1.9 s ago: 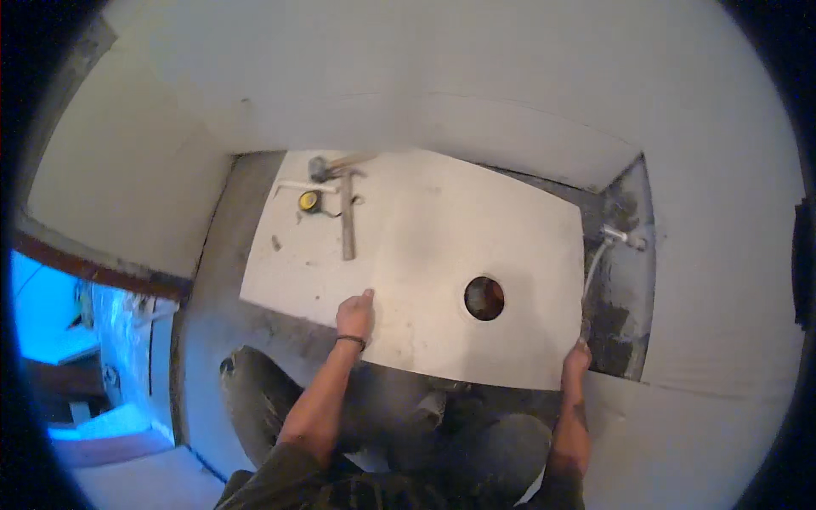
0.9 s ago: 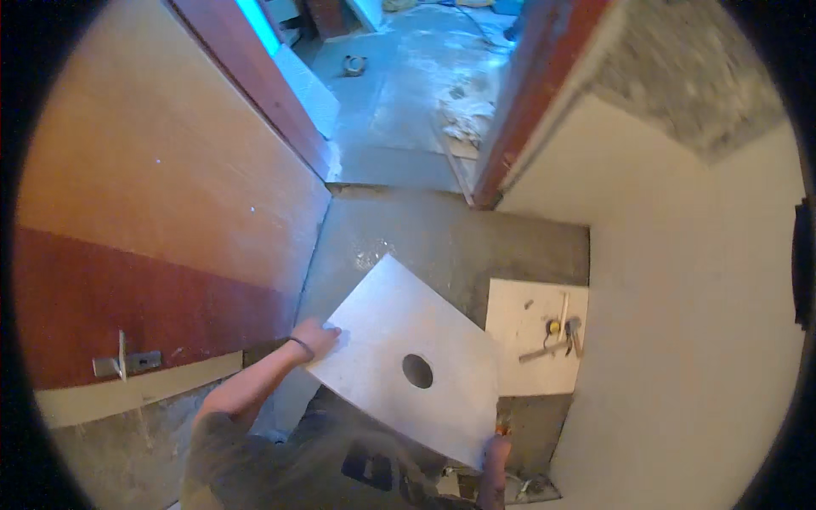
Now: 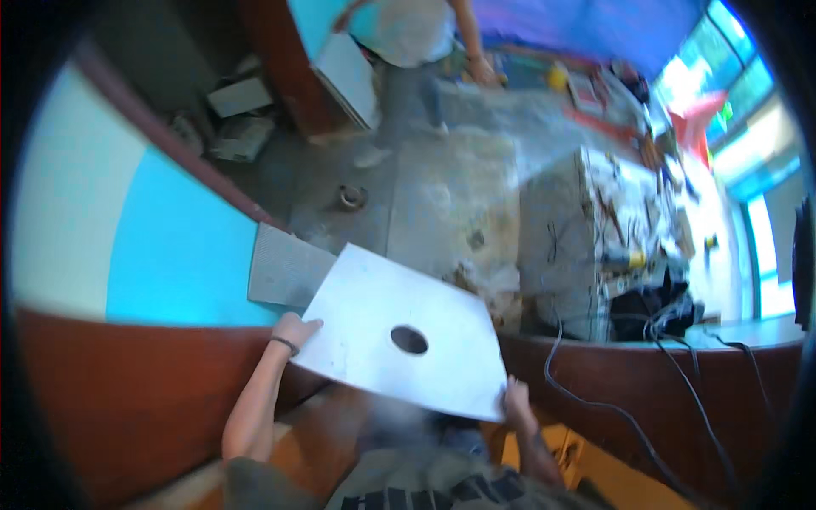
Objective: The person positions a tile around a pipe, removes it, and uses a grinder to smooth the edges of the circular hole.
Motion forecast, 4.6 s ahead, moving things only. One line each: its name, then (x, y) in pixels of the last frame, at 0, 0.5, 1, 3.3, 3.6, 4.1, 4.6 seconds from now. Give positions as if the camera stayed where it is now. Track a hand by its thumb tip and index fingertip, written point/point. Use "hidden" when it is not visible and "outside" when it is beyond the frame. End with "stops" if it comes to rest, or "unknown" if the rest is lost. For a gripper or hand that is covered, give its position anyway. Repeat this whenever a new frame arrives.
white square tile with round hole: (404, 331) (433, 259) (472, 219) (476, 209) stops
left hand: (326, 320)/(309, 327) (374, 189)/(352, 191) (481, 133)/(471, 123) (535, 101)/(536, 108) (514, 53)/(517, 53) (526, 58)/(523, 60) (550, 73)/(546, 74)
right hand: (513, 375)/(506, 385) (500, 351)/(496, 360) (419, 315)/(416, 321) (511, 172)/(509, 182) (488, 147)/(484, 148) (610, 186)/(611, 192) (611, 180)/(615, 187)

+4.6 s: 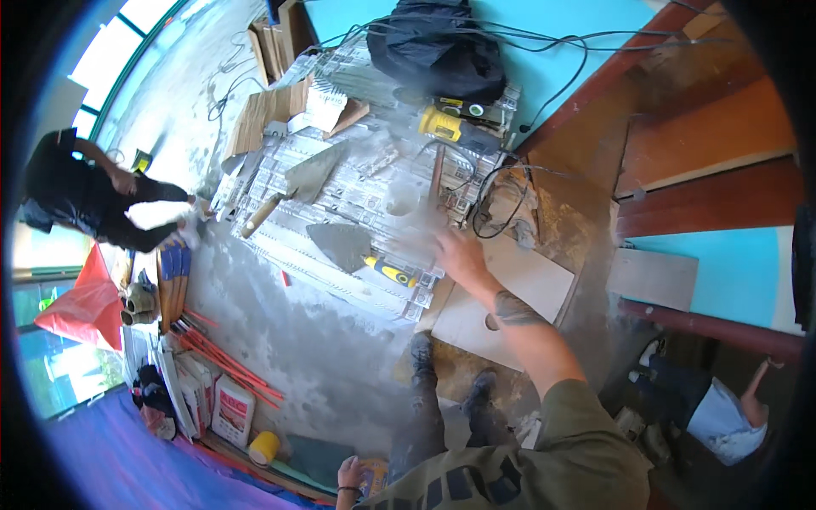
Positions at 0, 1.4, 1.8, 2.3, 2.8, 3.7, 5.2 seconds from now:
clear safety glasses: hidden hidden hidden hidden (454, 216) (549, 269) (785, 356)
left hand: (355, 457)/(358, 457) (388, 399)/(376, 381) (365, 393)/(355, 379) (403, 336)/(396, 312) (456, 218)/(446, 200) (522, 280)/(525, 262) unknown
right hand: (436, 249)/(435, 236) (476, 168)/(485, 164) (473, 184)/(470, 181) (482, 165)/(480, 163) (458, 156)/(458, 158) (554, 267)/(555, 270) unknown

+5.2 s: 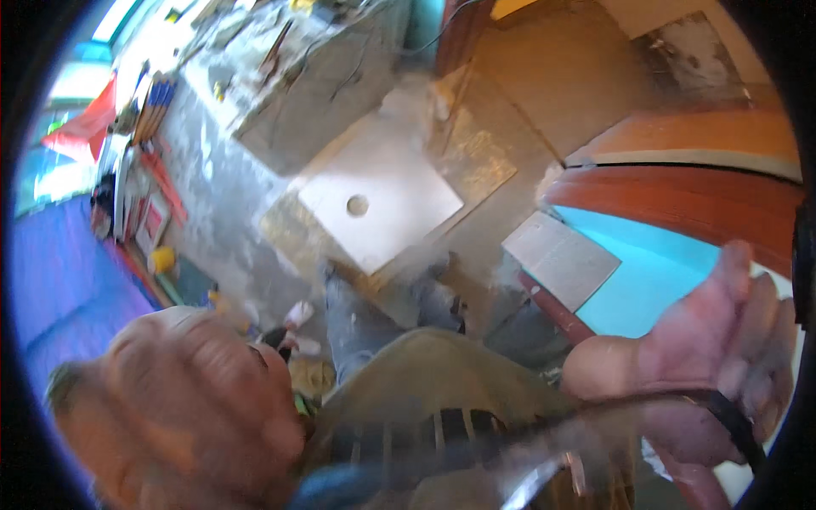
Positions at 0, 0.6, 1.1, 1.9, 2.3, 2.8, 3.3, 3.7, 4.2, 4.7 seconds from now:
left hand: outside (39, 247)/(43, 174) (206, 142)/(230, 116) (193, 157)/(219, 125) (238, 219)/(255, 204) (222, 222)/(236, 204) (221, 210)/(234, 194) (189, 229)/(197, 216) (163, 174)/(173, 162) (172, 135)/(188, 122)
right hand: (699, 492)/(746, 405) outside/(492, 488) (310, 352)/(311, 353) (280, 319)/(283, 321) (295, 360)/(296, 361) (288, 371)/(290, 369) (289, 368)/(289, 366) (350, 348)/(352, 346) (321, 278)/(328, 277) (204, 301)/(207, 301)

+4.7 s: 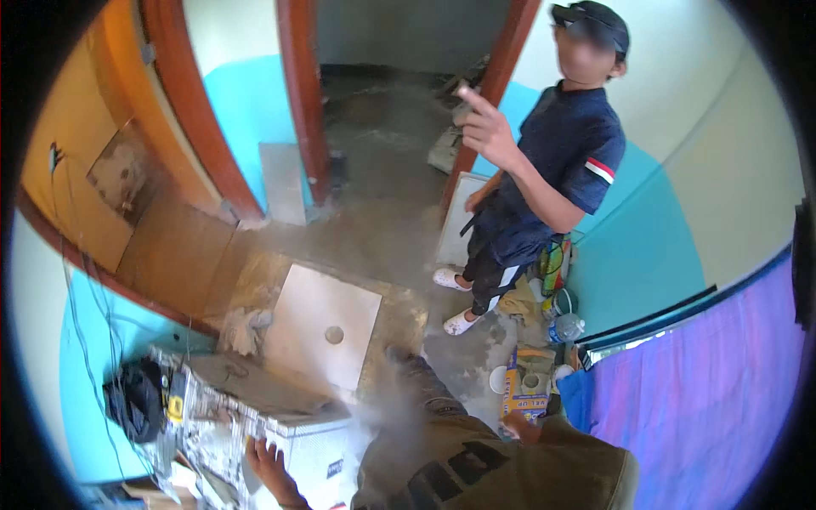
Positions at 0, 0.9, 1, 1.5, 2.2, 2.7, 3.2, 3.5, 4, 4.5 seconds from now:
yellow and black angle grinder: (176, 404) (176, 404) (176, 404) (168, 397) (221, 317) (296, 310) (266, 262) (276, 271) (309, 291) (319, 327)
left hand: (261, 447)/(252, 439) (428, 450)/(431, 454) (426, 451)/(429, 457) (462, 426)/(465, 427) (362, 405)/(356, 406) (296, 302)/(294, 301) (269, 249)/(270, 253) (274, 258)/(275, 263) (302, 282)/(308, 285) (313, 318)/(321, 323)
right hand: (499, 417)/(498, 415) (233, 417)/(222, 415) (217, 413)/(204, 411) (174, 381)/(160, 376) (245, 306)/(229, 294) (311, 282)/(297, 283) (286, 236)/(272, 243) (285, 241)/(274, 252) (305, 264)/(301, 278) (321, 306)/(318, 317)

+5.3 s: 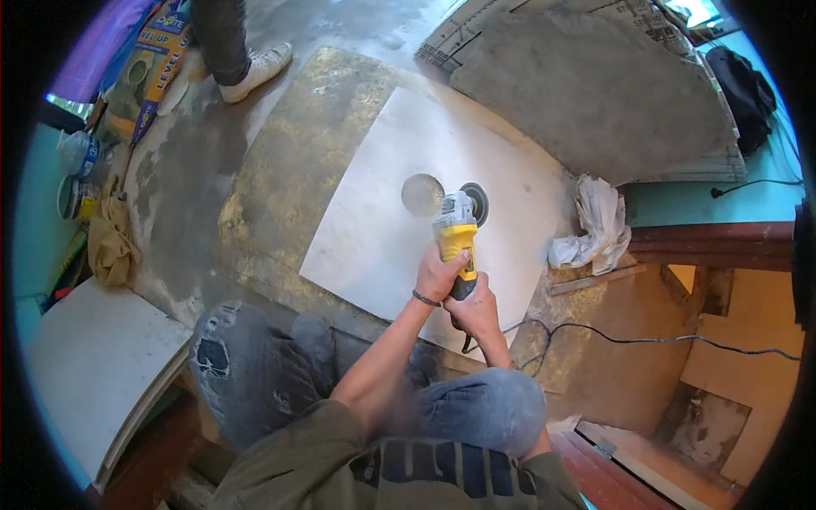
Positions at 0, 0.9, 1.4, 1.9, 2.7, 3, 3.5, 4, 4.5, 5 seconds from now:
yellow and black angle grinder: (458, 240) (482, 261) (462, 252) (433, 227) (427, 225) (422, 225) stops
left hand: (466, 253)/(461, 243) (458, 244)/(488, 249) (470, 252)/(471, 254) (450, 239)/(444, 231) (442, 236)/(437, 235) stops
right hand: (445, 296)/(470, 281) (466, 313)/(460, 303) (454, 304)/(449, 287) (426, 270)/(431, 249) (419, 266)/(425, 250) (415, 266)/(422, 250) (414, 265)/(424, 247) (416, 265)/(425, 249) stops

